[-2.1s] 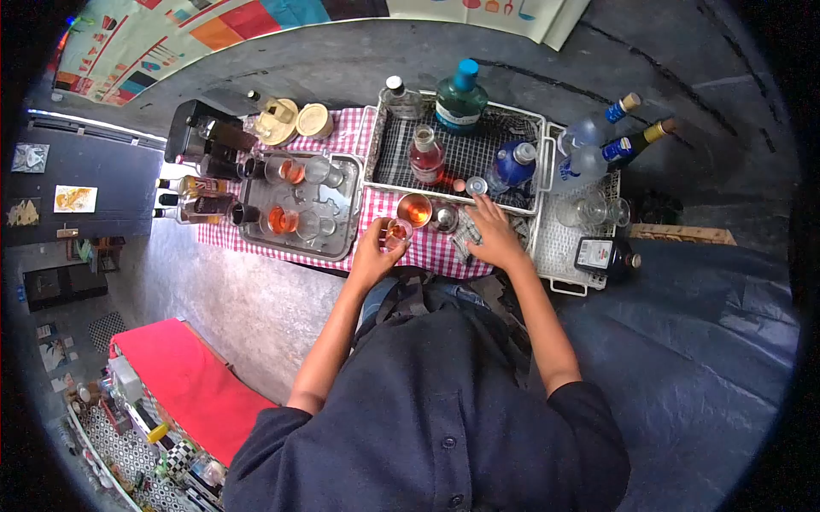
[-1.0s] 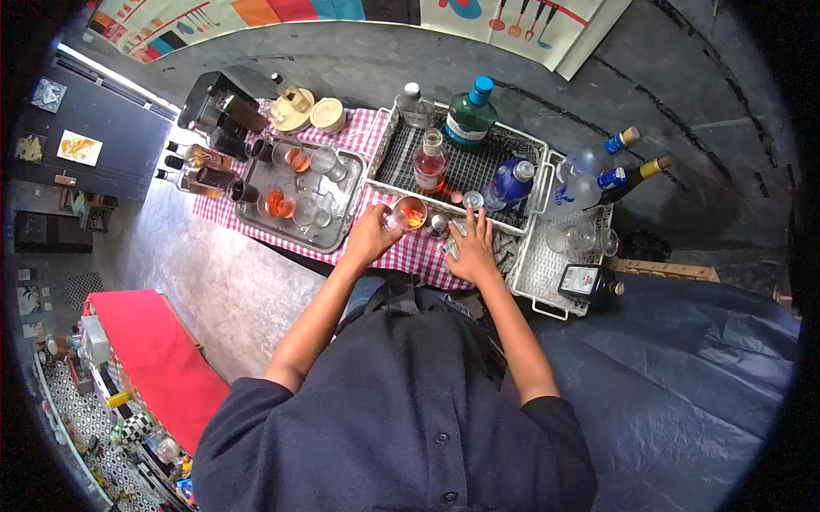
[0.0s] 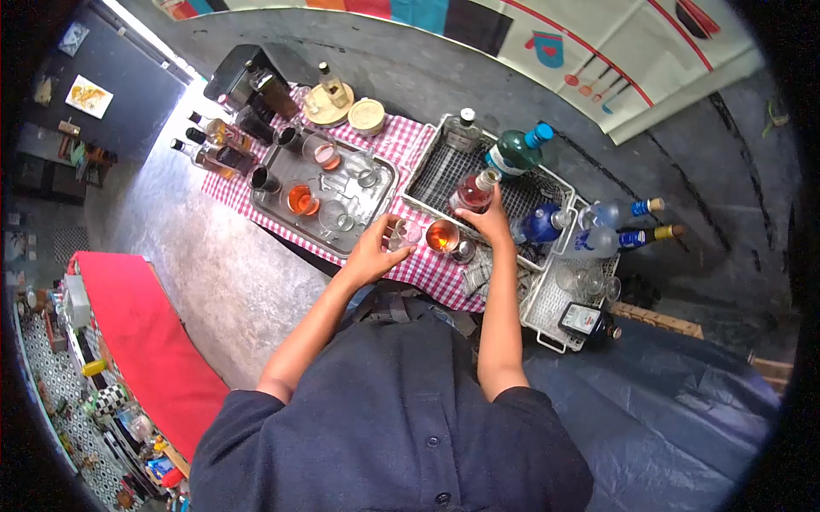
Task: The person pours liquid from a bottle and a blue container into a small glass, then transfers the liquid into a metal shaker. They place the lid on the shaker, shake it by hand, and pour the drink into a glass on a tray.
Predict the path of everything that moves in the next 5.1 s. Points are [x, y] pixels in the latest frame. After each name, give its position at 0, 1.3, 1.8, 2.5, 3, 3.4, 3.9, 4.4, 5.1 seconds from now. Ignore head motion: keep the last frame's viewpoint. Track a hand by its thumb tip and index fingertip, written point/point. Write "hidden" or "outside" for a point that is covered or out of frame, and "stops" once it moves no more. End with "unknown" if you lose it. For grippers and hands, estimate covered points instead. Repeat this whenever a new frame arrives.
small clear shot glass: [402, 234] [336, 172] [296, 171] [282, 181] [283, 184] [284, 186] [286, 186] [308, 189] [352, 198]
clear bottle of rosé-colored drink: [473, 193] [432, 160] [352, 197] [346, 213] [346, 214] [348, 216] [355, 217] [386, 222] [437, 231]
left hand: [412, 249]/[400, 223] [342, 191]/[337, 157] [296, 192]/[295, 155] [280, 202]/[287, 161] [279, 206]/[286, 167] [281, 205]/[288, 168] [284, 207]/[290, 167] [306, 212]/[313, 170] [350, 218]/[355, 177]
right hand: [455, 212]/[491, 173] [409, 199]/[442, 137] [357, 246]/[377, 186] [360, 256]/[379, 212] [360, 256]/[380, 212] [364, 262]/[387, 215] [371, 261]/[393, 215] [400, 267]/[422, 220] [455, 281]/[473, 225]

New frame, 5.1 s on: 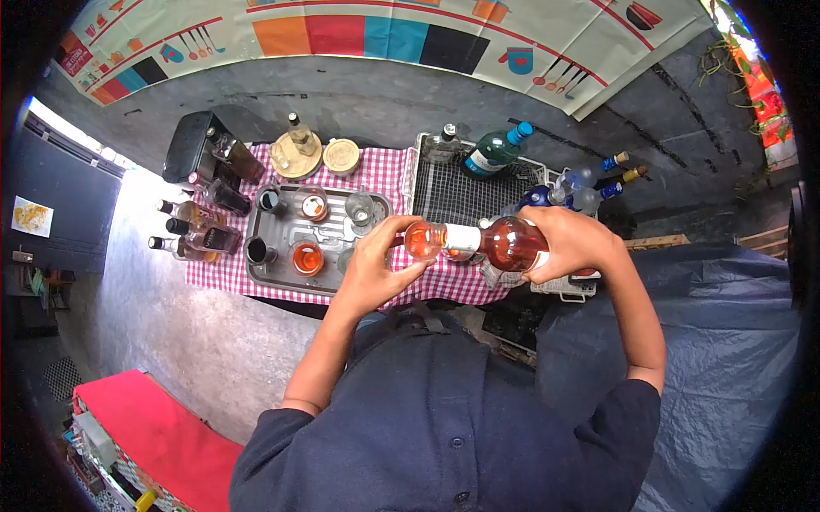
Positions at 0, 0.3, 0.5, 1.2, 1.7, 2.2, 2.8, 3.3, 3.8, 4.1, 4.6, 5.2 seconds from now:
small clear shot glass: [423, 241] [436, 235] [445, 234] [459, 255] [459, 264] [457, 258] [450, 255] [453, 255] [434, 262] [427, 256] [438, 253] [448, 245]
clear bottle of rosé-colored drink: [504, 243] [515, 240] [522, 230] [488, 188] [495, 197] stops
left hand: [427, 260]/[419, 221] [445, 256]/[432, 215] [456, 256]/[442, 215] [473, 270]/[453, 241] [472, 273]/[455, 253] [466, 268]/[451, 247] [463, 263]/[447, 243] [465, 264]/[449, 245] [443, 267]/[427, 253] [440, 261]/[422, 247] [451, 261]/[435, 242] [462, 252]/[442, 234]
right hand: [533, 276]/[527, 229] [528, 269]/[524, 223] [525, 265]/[517, 213] [468, 211]/[474, 176] [474, 217]/[478, 185] [513, 253]/[521, 215] [493, 296]/[503, 261] [492, 299]/[504, 262] [492, 296]/[504, 262] [529, 254]/[538, 232] [516, 225]/[526, 205] [512, 221]/[519, 204]

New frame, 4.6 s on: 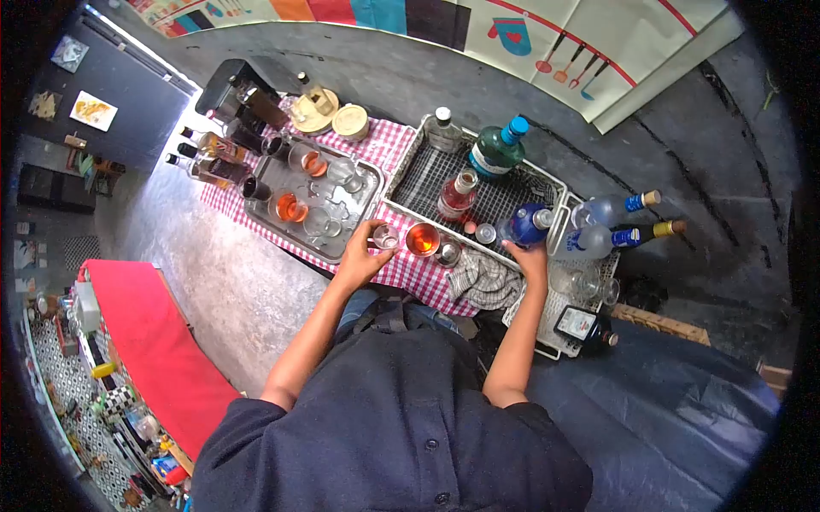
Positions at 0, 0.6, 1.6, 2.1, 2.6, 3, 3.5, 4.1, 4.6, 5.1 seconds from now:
small clear shot glass: [383, 237] [393, 231] [321, 203] [247, 188] [202, 173] [204, 177] [213, 183] [223, 186] [233, 192] [237, 192]
dark blue bottle with silver neck: [528, 225] [528, 224] [498, 241] [306, 215] [257, 211] [244, 212] stops
left hand: [394, 250]/[384, 225] [404, 244]/[392, 219] [332, 219]/[328, 182] [250, 211]/[256, 165] [205, 199]/[207, 151] [208, 202]/[206, 153] [217, 208]/[215, 159] [226, 212]/[226, 164] [235, 216]/[238, 172] [239, 213]/[242, 173]
right hand: [504, 242]/[526, 224] [502, 235]/[520, 220] [455, 264]/[497, 229] [328, 263]/[347, 201] [294, 263]/[305, 207] [285, 265]/[300, 213] [288, 270]/[305, 217] [284, 272]/[297, 218] [289, 274]/[300, 222] [295, 268]/[305, 220]

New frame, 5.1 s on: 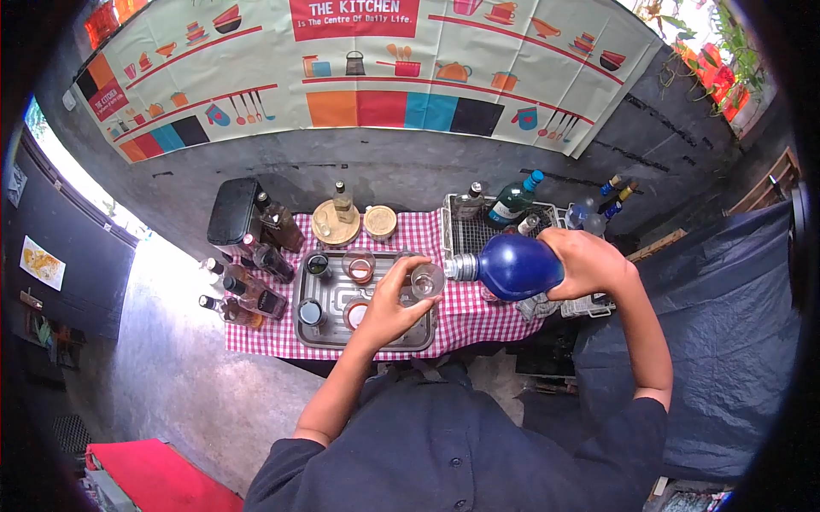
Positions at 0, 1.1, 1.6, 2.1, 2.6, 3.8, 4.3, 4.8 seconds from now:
small clear shot glass: [427, 282] [425, 282] [426, 284] [420, 286] [419, 289] [507, 252] [529, 251] [551, 255]
dark blue bottle with silver neck: [518, 266] [512, 263] [514, 265] [515, 267] [513, 273] [575, 228] [590, 229] [603, 233]
left hand: [438, 299]/[429, 261] [435, 299]/[427, 262] [435, 301]/[427, 265] [432, 303]/[422, 268] [431, 307]/[419, 270] [518, 267]/[506, 235] [538, 265]/[527, 235] [560, 268]/[548, 238]
right hand: [551, 288]/[546, 255] [549, 283]/[540, 252] [549, 284]/[543, 251] [549, 286]/[544, 253] [551, 293]/[540, 260] [599, 239]/[590, 215] [611, 239]/[604, 217] [622, 243]/[618, 222]

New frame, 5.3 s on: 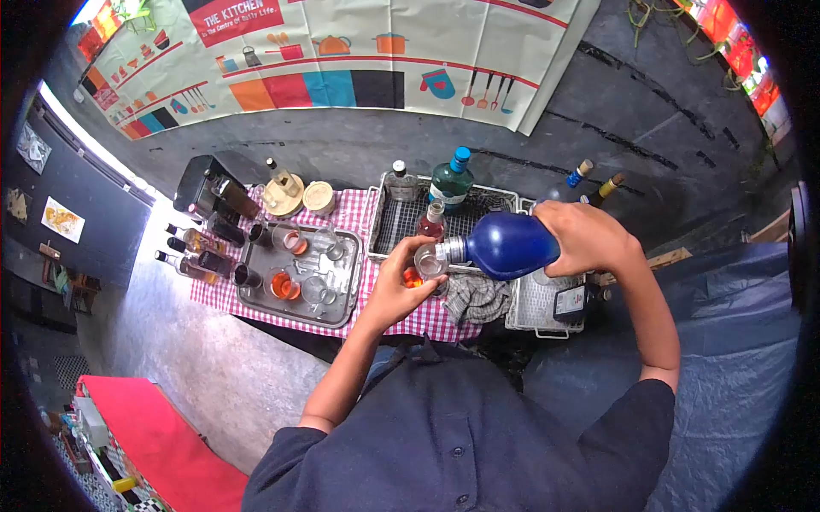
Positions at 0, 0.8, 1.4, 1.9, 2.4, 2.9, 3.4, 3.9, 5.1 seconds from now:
small clear shot glass: [430, 261] [453, 277] [432, 279] [407, 281] [398, 277] [398, 269] [397, 274] [398, 277] [407, 277]
dark blue bottle with silver neck: [511, 244] [533, 267] [521, 252] [498, 223] [497, 229] stops
left hand: [443, 280]/[433, 240] [465, 294]/[456, 256] [446, 298]/[434, 259] [421, 298]/[406, 266] [414, 293]/[397, 262] [408, 283]/[399, 255] [402, 286]/[401, 263] [406, 287]/[401, 265] [414, 289]/[406, 267]
right hand: [551, 262]/[544, 231] [568, 286]/[564, 257] [518, 286]/[521, 243] [484, 242]/[493, 230] [478, 247]/[488, 236] [497, 260]/[511, 246] [456, 312]/[477, 285] [444, 310]/[476, 284] [461, 295]/[472, 282]

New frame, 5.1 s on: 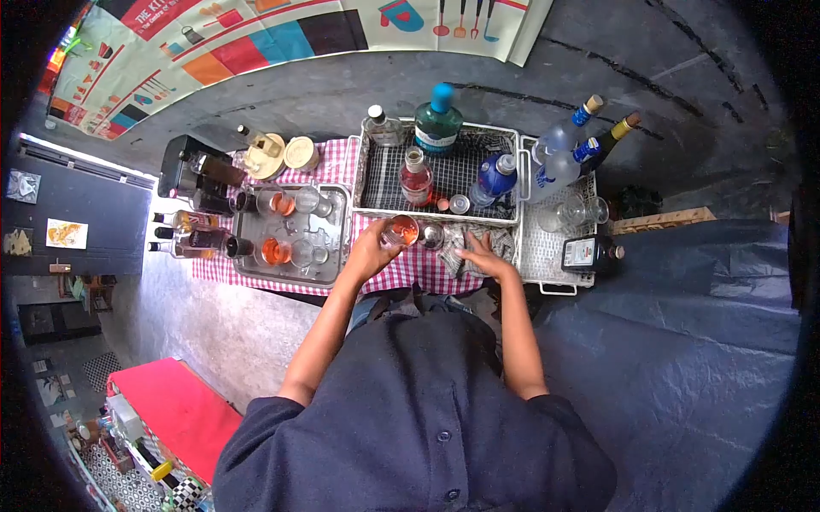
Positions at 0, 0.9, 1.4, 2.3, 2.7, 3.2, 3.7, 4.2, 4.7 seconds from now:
small clear shot glass: [392, 234] [376, 237] [361, 229] [269, 233] [248, 246] [237, 247] stops
dark blue bottle with silver neck: [495, 178] [497, 177] [513, 162] [357, 234] [324, 247] [292, 242] [281, 242] stops
left hand: [401, 247]/[391, 223] [389, 247]/[375, 220] [375, 239]/[361, 213] [280, 253]/[270, 213] [256, 263]/[246, 227] [245, 265]/[235, 230] [237, 264]/[226, 233] [243, 268]/[233, 233] [243, 266]/[232, 236]
right hand: [454, 249]/[470, 230] [477, 199]/[490, 182] [487, 180]/[501, 164] [364, 270]/[366, 218] [343, 279]/[338, 226] [316, 272]/[301, 220] [306, 270]/[289, 215] [308, 270]/[285, 213] [313, 273]/[293, 216]

